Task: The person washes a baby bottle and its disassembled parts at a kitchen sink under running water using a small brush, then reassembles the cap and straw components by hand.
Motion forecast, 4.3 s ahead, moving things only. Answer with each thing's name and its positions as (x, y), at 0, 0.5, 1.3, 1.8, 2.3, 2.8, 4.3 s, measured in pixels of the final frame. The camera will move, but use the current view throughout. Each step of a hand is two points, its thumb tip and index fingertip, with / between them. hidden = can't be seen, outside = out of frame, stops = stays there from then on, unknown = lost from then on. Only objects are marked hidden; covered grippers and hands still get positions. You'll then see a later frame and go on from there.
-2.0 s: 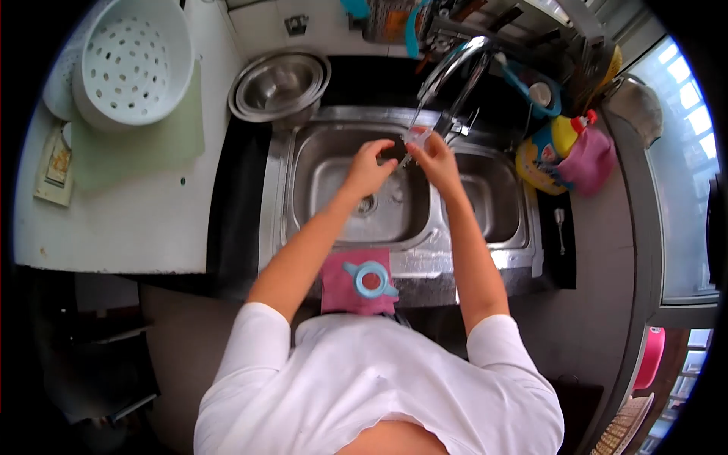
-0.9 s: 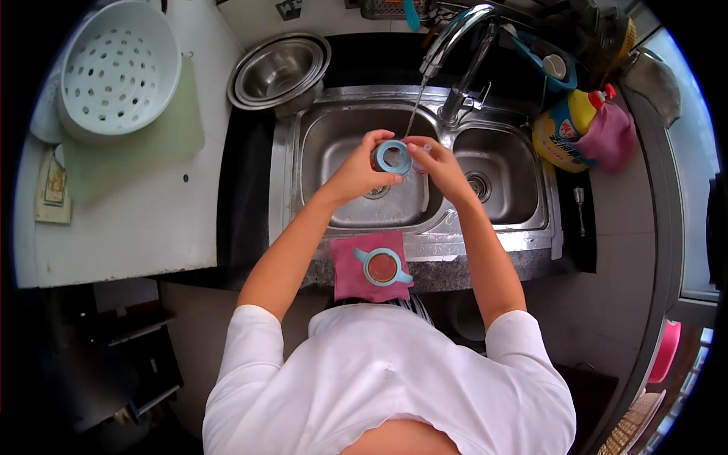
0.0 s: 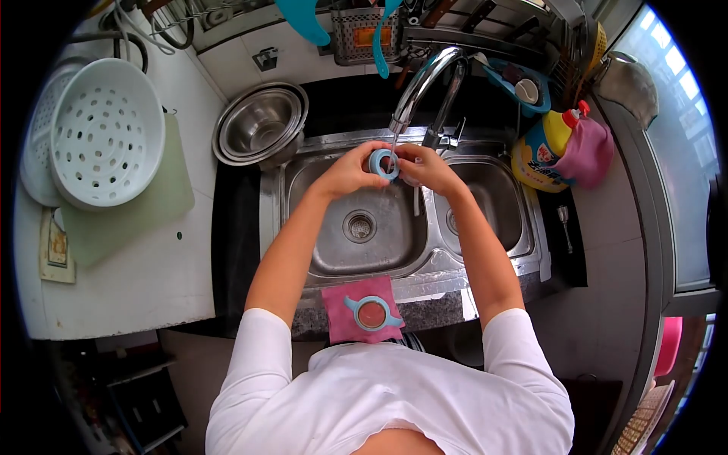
clear bottle spout with straw: (412, 180) (411, 183) (415, 187) (414, 189) (395, 180) (406, 177) hidden
left hand: (387, 185)/(392, 151) (391, 159)/(398, 155) (393, 169)/(396, 147) (390, 162)/(393, 155) (370, 157)/(367, 148) (373, 163)/(371, 152) (381, 168)/(389, 173)
right hand: (396, 163)/(392, 157) (399, 168)/(397, 158) (409, 170)/(408, 164) (404, 169)/(403, 156) (384, 173)/(393, 148) (392, 163)/(399, 164) (388, 175)/(395, 174)

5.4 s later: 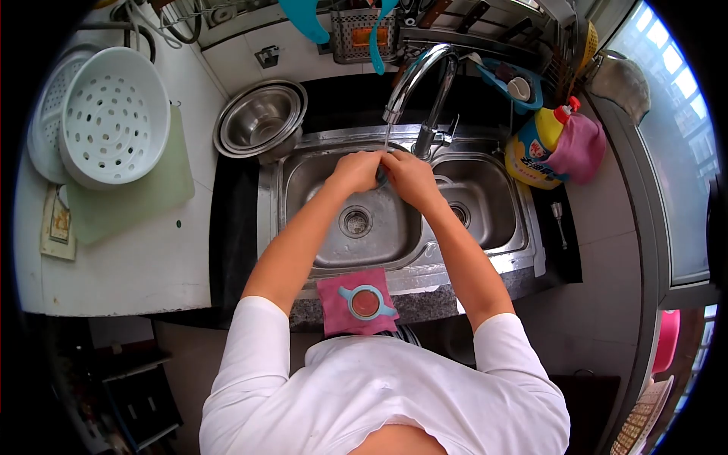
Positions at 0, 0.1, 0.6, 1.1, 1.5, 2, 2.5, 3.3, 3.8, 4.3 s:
blue bottle collar ring: (380, 173) (378, 173) (379, 166) (376, 169) (377, 170) (367, 185) (392, 170) (395, 156) (385, 177) (356, 184)
clear bottle spout with straw: hidden hidden hidden hidden hidden (399, 188) (414, 173) hidden hidden (425, 157)
left hand: (377, 178)/(380, 162) (380, 176)/(381, 162) (385, 166)/(383, 155) (384, 176)/(379, 164) (386, 169)/(383, 162) (375, 191)/(378, 177) (379, 153)/(400, 161) (381, 141)/(400, 140) (376, 154)/(399, 168) (368, 194)/(359, 171)
right hand: (389, 167)/(387, 160) (387, 166)/(385, 157) (392, 161)/(392, 155) (386, 164)/(384, 155) (390, 162)/(386, 155) (368, 145)/(375, 162) (403, 122)/(403, 146) (453, 127)/(456, 121) (452, 125)/(457, 113) (423, 151)/(426, 147)

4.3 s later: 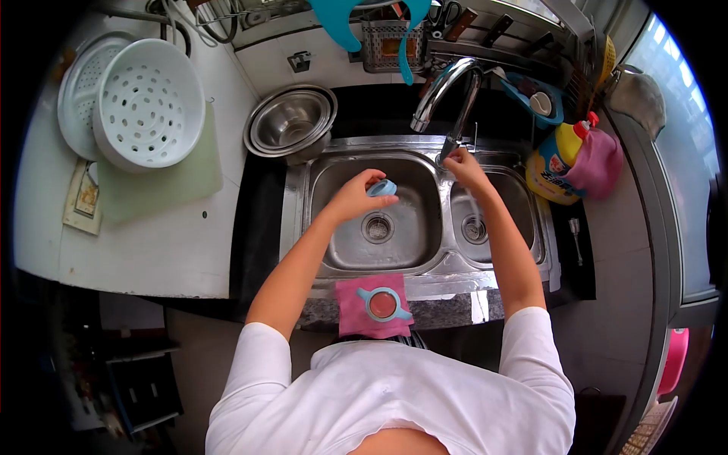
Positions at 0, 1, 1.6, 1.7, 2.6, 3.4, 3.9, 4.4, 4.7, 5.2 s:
blue bottle collar ring: (381, 189) (366, 178) (382, 218) (389, 219) (369, 204) (367, 203) (367, 200) (368, 198) (370, 201) (370, 207)
clear bottle spout with straw: (448, 167) (417, 194) (432, 161) (421, 161) (385, 206) (380, 202) stops
left hand: (392, 199)/(385, 177) (368, 191)/(370, 169) (389, 238)/(382, 198) (396, 241)/(389, 196) (376, 225)/(374, 176) (376, 225)/(372, 176) (367, 219)/(372, 178) (372, 216)/(372, 175) (377, 222)/(375, 180) (375, 226)/(376, 183)
right hand: (446, 161)/(450, 157) (424, 188)/(415, 183) (431, 165)/(428, 147) (417, 168)/(416, 148) (384, 227)/(383, 195) (380, 219)/(389, 190) (375, 221)/(382, 195) (380, 215)/(385, 191) (384, 214)/(390, 190) (388, 219)/(387, 194)

